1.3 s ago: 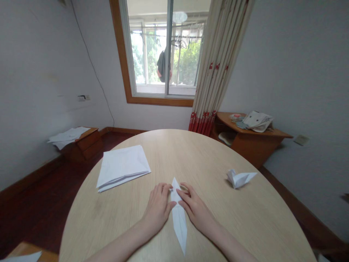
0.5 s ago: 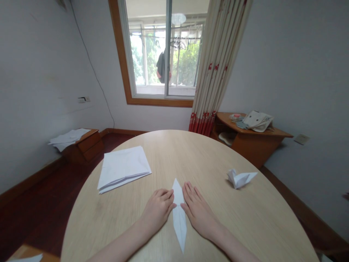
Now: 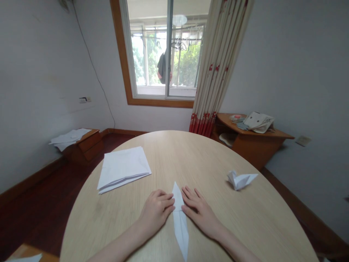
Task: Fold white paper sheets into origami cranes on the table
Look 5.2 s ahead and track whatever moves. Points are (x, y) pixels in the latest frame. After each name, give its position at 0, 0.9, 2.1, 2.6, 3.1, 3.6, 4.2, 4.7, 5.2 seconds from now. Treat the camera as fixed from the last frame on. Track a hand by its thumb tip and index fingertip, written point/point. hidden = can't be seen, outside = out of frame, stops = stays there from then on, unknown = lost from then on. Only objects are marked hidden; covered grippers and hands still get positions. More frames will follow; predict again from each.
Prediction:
white origami paper crane: (179, 216) (171, 214) (177, 219) (179, 219) (181, 220) (181, 221) (181, 216) (179, 203) (179, 204)
left hand: (174, 206)/(178, 204) (171, 203)/(172, 208) (180, 204)/(176, 216) (175, 207)/(173, 213) (174, 209)/(174, 207) (173, 218)/(179, 211) (177, 221)/(180, 214) (175, 210)/(178, 203) (173, 211)/(178, 204)
right hand: (181, 206)/(177, 192) (184, 208)/(184, 186) (184, 204)/(184, 193) (184, 208)/(184, 185) (187, 207)/(183, 200) (189, 213)/(178, 207) (186, 216)/(186, 216) (184, 211)/(180, 202) (186, 207)/(178, 198)

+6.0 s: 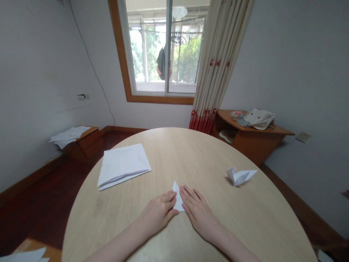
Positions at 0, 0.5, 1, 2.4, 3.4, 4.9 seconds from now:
left hand: (177, 211)/(181, 203) (178, 212)/(180, 203) (179, 209)/(178, 202) (179, 201)/(178, 204) (183, 206)/(181, 206) (178, 200)/(177, 190)
right hand: (183, 205)/(175, 193) (183, 204)/(175, 192) (185, 198)/(188, 211) (187, 201)/(186, 209) (186, 206)/(178, 204) (181, 211)/(179, 211)

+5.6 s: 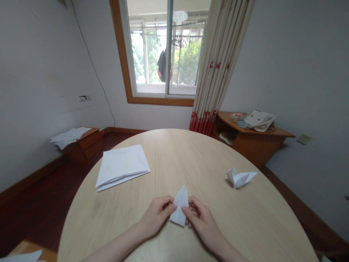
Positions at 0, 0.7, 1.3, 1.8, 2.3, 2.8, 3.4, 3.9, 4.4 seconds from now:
white origami paper crane: (180, 207) (183, 207) (180, 215) (180, 229) (182, 229) (183, 211) (183, 199) (184, 202) (181, 216)
left hand: (178, 205)/(177, 213) (178, 205)/(180, 209) (178, 204)/(180, 214) (181, 208)/(176, 215) (181, 207)/(175, 215) (175, 197)/(167, 202) (167, 191)/(159, 197) (171, 193)/(167, 199) (180, 205)/(173, 213)
right hand: (182, 206)/(180, 211) (180, 209)/(182, 207) (186, 205)/(181, 213) (181, 209)/(181, 222) (180, 208)/(180, 218) (190, 196)/(191, 206) (197, 192)/(194, 199) (195, 190)/(195, 200) (182, 203)/(183, 212)

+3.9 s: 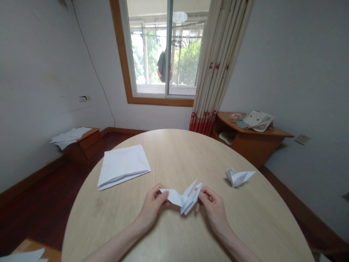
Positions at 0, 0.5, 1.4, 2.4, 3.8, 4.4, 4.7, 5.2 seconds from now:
white origami paper crane: (184, 200) (181, 214) (182, 204) (179, 185) (173, 194) (180, 208) (182, 210) (182, 212)
left hand: (171, 191)/(168, 197) (180, 202)/(173, 211) (169, 190)/(170, 198) (165, 181)/(166, 184) (167, 187)/(167, 196) (174, 201)/(176, 208) (177, 205)/(176, 212) (175, 203)/(180, 210)
right hand: (195, 189)/(195, 198) (182, 201)/(183, 209) (196, 195)/(200, 199) (198, 183)/(199, 185) (186, 201)/(188, 208) (182, 206)/(185, 207) (179, 210)/(183, 214) (179, 211)/(183, 216)

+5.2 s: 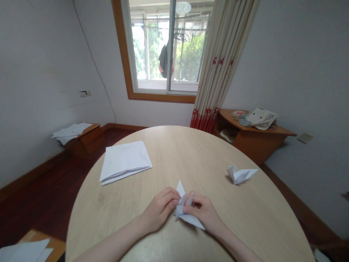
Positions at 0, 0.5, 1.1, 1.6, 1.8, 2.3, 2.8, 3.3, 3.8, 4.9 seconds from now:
white origami paper crane: (184, 207) (183, 213) (184, 214) (184, 212) (184, 210) (185, 207) (184, 208) (182, 207) (184, 199) (183, 194)
left hand: (177, 199)/(182, 206) (178, 205)/(181, 194) (178, 211)/(186, 203) (178, 209)/(183, 204) (176, 206)/(181, 205) (174, 206)/(180, 203) (179, 201)/(180, 207) (176, 199)/(176, 205) (173, 198)/(177, 195) (176, 194)/(176, 187)
right hand: (181, 207)/(185, 211) (183, 206)/(185, 215) (185, 201)/(185, 216) (186, 199)/(186, 214) (187, 199)/(185, 213) (191, 199)/(186, 209) (189, 202)/(183, 210) (186, 205)/(184, 211) (189, 198)/(188, 206) (192, 191)/(189, 187)

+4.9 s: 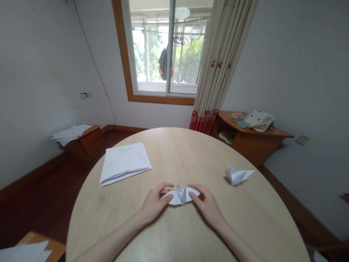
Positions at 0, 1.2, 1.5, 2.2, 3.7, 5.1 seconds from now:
white origami paper crane: (182, 195) (180, 210) (180, 210) (182, 209) (219, 194) (242, 191)
left hand: (175, 195)/(175, 188) (176, 202)/(178, 200) (174, 199)/(173, 209) (177, 197)/(170, 207) (206, 196)/(201, 199) (226, 190)/(224, 197)
right hand: (191, 191)/(188, 188) (183, 212)/(186, 215) (185, 208)/(186, 214) (185, 201)/(191, 211) (237, 190)/(236, 195) (260, 186)/(261, 194)

